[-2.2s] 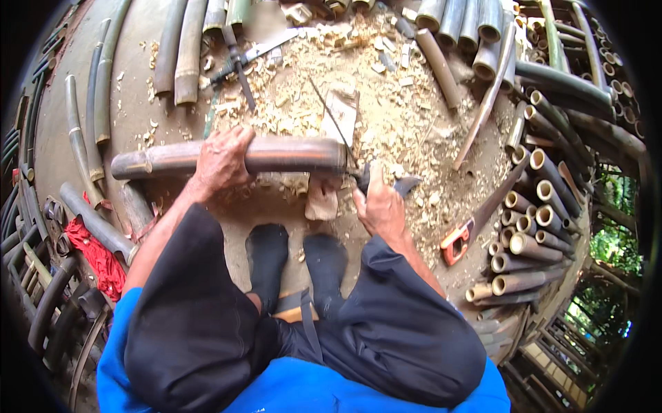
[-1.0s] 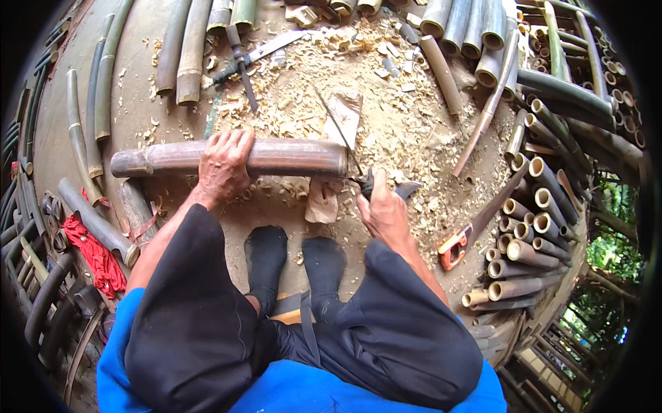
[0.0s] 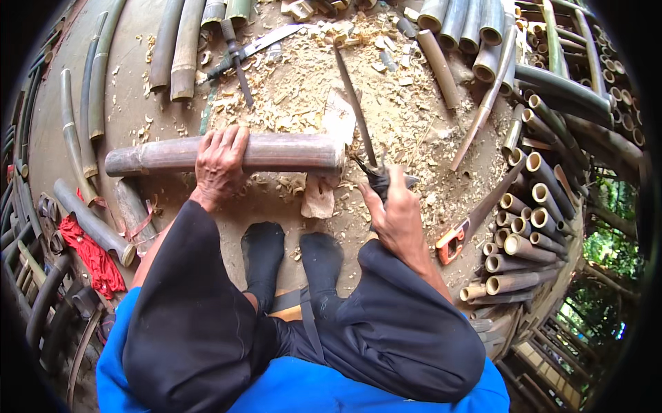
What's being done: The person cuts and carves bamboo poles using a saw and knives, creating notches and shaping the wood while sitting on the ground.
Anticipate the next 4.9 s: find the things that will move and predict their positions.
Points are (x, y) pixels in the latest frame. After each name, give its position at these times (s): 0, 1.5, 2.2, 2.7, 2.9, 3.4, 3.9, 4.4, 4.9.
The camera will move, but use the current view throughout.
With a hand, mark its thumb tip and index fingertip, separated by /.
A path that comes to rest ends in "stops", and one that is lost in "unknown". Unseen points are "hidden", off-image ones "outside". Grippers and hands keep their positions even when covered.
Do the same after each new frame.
long curved machete with wrapped handle: (360, 119) (366, 137) (407, 129) (384, 158) (352, 131) (355, 136) (367, 117) (440, 141) (416, 158)
left hand: (255, 158)/(246, 123) (253, 169)/(257, 135) (250, 160)/(255, 131) (252, 154)/(258, 130) (246, 163)/(252, 131) (248, 157)/(254, 130) (256, 156)/(253, 122) (253, 167)/(253, 131) (257, 168)/(256, 134)
right hand: (366, 186)/(383, 174) (374, 187)/(388, 175) (368, 187)/(388, 173) (367, 186)/(387, 167) (361, 188)/(384, 164) (363, 185)/(385, 158) (368, 187)/(385, 168) (369, 189)/(392, 167) (367, 177)/(384, 158)

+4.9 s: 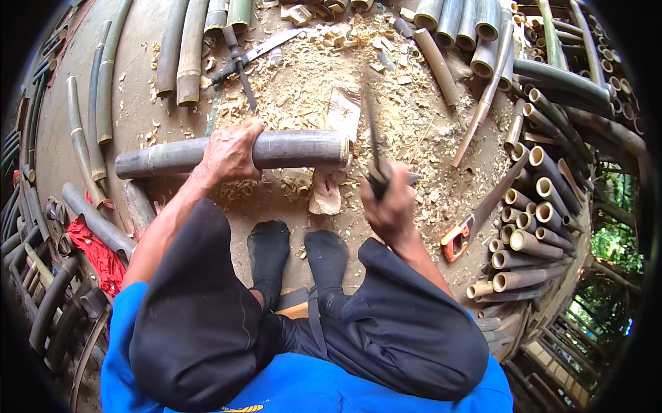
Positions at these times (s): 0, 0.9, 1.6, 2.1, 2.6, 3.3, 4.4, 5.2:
thick dark bamboo tube: (235, 152) (236, 152) (234, 150) (247, 150) (237, 146) (307, 151) (313, 175) (319, 146)
long curved machete with wrapped handle: (372, 134) (356, 152) (378, 123) (459, 145) (429, 146) stops
notched wooden support block: (335, 151) (335, 151) (335, 151) (335, 151) (335, 151) (319, 93) (314, 93) (328, 101)
short hooked knife with wrapped handle: (408, 191) (408, 191) (408, 191) (408, 191) (408, 191) (408, 191) (471, 167) (460, 187)
left hand: (256, 171)/(254, 139) (252, 156)/(255, 135) (248, 159)/(250, 132) (241, 172)/(246, 136) (205, 164)/(207, 131) (337, 136)/(308, 115) (294, 195)/(281, 172) (293, 99)/(300, 76)
right hand: (361, 174)/(376, 155) (359, 181)/(373, 161) (376, 176)/(391, 166) (445, 180)/(465, 177) (340, 184)/(373, 162) (373, 120)/(364, 99) (450, 179)/(458, 180) (299, 168)/(330, 139)

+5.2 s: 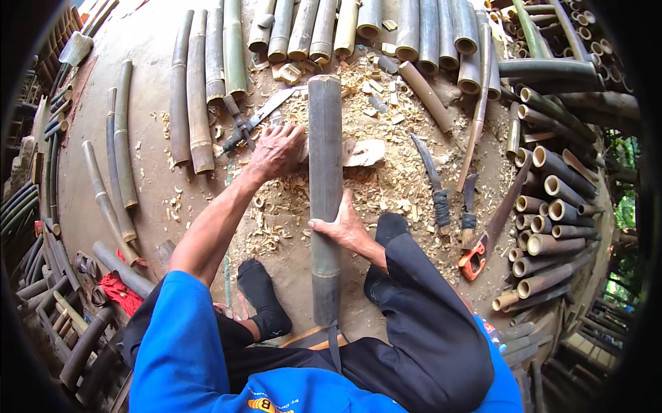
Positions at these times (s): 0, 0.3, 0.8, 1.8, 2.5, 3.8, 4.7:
thick dark bamboo tube: (326, 201) (351, 208) (356, 220) (343, 217) (346, 192) stops
notched wooden support block: (331, 153) (348, 149) (340, 151) stops
shiny knife with black handle: (259, 116) (259, 116) (259, 116) (259, 116) (261, 119) (283, 116) (318, 174)
dark metal chisel: (240, 123) (240, 123) (240, 123) (240, 123) (260, 136) (413, 222) (413, 222)
left hand: (300, 154)/(303, 131) (315, 153)/(320, 132) (317, 169)/(298, 146) (350, 174)/(340, 180) (269, 143)/(266, 141) (265, 156)/(256, 148) (194, 270)/(164, 265)
right hand: (314, 219)/(339, 187) (340, 230)/(358, 196) (338, 223)/(350, 194) (454, 259)/(452, 250) (334, 180)/(342, 172) (419, 230)/(422, 223) (312, 193)/(313, 180)

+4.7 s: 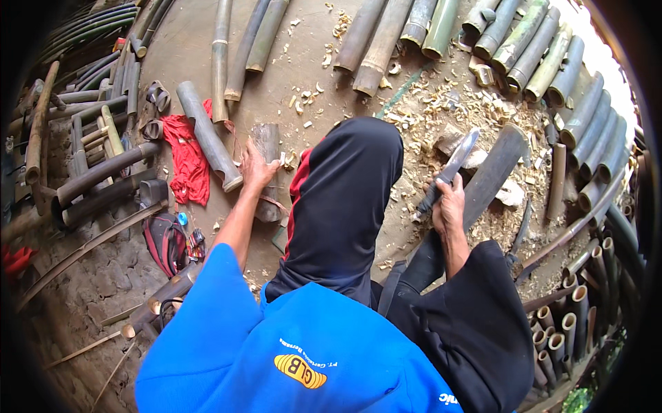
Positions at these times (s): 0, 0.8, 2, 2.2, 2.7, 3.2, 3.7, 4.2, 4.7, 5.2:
shiny knife with black handle: (451, 168) (446, 163) (481, 119) (486, 123) (478, 115) (456, 53) (425, 98) (463, 138) (499, 125) (477, 157)
frayed wooden club mallet: (436, 307) (436, 307) (535, 222) (540, 208) (531, 164) (490, 223) (500, 287) (480, 267) (513, 280) (513, 247)
left hand: (275, 161)/(247, 139) (416, 107)/(420, 89) (456, 112)/(453, 96) (462, 115)/(460, 100) (463, 97)/(457, 95) (445, 63)/(435, 63) (421, 121)/(416, 124) (451, 159)/(440, 169) (477, 143)/(461, 141) (472, 153)/(449, 134)
right hand: (436, 179)/(443, 169) (493, 310)/(493, 309) (513, 252)/(528, 232) (516, 238)/(537, 221) (549, 181)/(556, 167) (518, 214)/(529, 198) (464, 292)/(478, 303) (453, 291)/(478, 297) (491, 289)/(511, 271) (494, 262)/(507, 245)

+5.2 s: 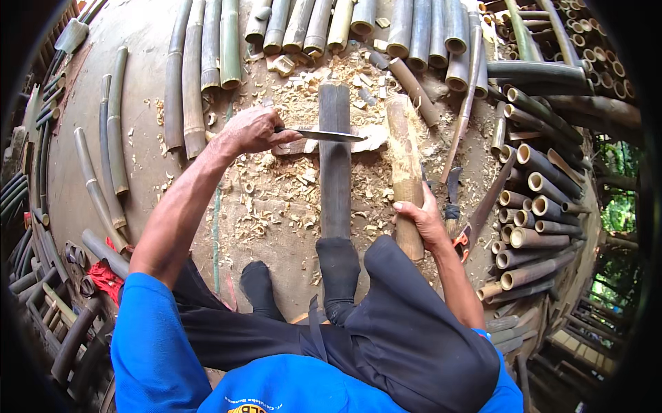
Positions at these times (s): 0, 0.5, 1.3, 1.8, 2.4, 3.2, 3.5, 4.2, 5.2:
shiny knife with black handle: (312, 134) (316, 134) (316, 134) (325, 134) (317, 135) (306, 142) (318, 138) (309, 185) (312, 178)
frayed wooden club mallet: (405, 176) (414, 161) (344, 115) (365, 108) (449, 23) (345, 130) (436, 134) (432, 172) (363, 206)
left hand: (300, 136)/(276, 137) (303, 136)/(276, 140) (299, 140)/(279, 139) (305, 141)/(283, 138) (302, 140)/(277, 138) (304, 147)/(288, 153) (295, 147)/(282, 147) (285, 193)/(273, 181) (276, 177)/(274, 179)
right hand: (398, 203)/(405, 178) (408, 195)/(415, 167) (380, 155)/(386, 122) (387, 156)/(388, 118) (443, 76)/(440, 38) (368, 181)/(383, 143) (427, 181)/(430, 153) (421, 200)/(424, 192) (399, 183)/(397, 174)

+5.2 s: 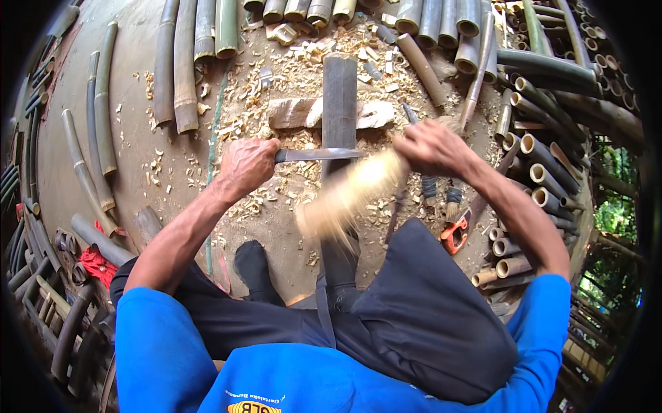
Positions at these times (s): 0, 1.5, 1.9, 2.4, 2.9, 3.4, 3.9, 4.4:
shiny knife with black handle: (307, 155) (296, 146) (301, 145) (299, 143) (300, 160) (311, 105) stops
frayed wooden club mallet: (362, 186) (347, 164) (345, 241) (339, 172) (343, 123) (447, 100) (380, 75) (364, 83)
left hand: (268, 153)/(266, 155) (265, 145)/(263, 148) (264, 139)/(259, 145) (258, 141)/(256, 144) (282, 174)/(273, 163) (296, 109)/(264, 114) (292, 115)/(265, 116) (290, 115)/(266, 113)
right hand: (400, 163)/(399, 153) (396, 155)/(395, 146) (385, 171)/(384, 162) (386, 159)/(389, 145) (408, 159)/(418, 119) (434, 144)/(445, 113) (396, 134)/(418, 103) (387, 130)/(389, 94)

